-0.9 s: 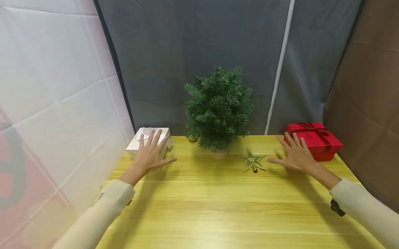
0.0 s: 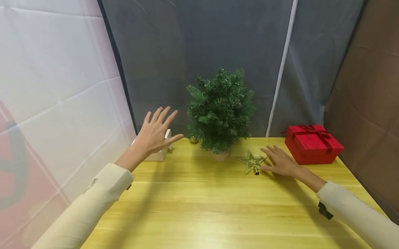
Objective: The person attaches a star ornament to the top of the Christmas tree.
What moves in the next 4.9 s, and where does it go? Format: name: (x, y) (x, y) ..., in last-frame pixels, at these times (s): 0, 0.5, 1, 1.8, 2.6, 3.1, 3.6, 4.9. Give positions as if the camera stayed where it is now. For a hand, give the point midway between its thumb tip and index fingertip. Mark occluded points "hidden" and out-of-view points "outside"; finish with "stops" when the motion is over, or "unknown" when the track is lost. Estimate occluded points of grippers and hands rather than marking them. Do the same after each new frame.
gold star tree topper: (252, 163) (252, 163) (252, 163) (255, 162) (259, 162) (260, 158) (267, 143) hidden
left hand: (172, 124) (180, 103) (190, 97) (193, 99) unknown
right hand: (252, 158) (250, 162) (248, 162) (251, 164) (256, 158) (260, 154) (266, 140) unknown

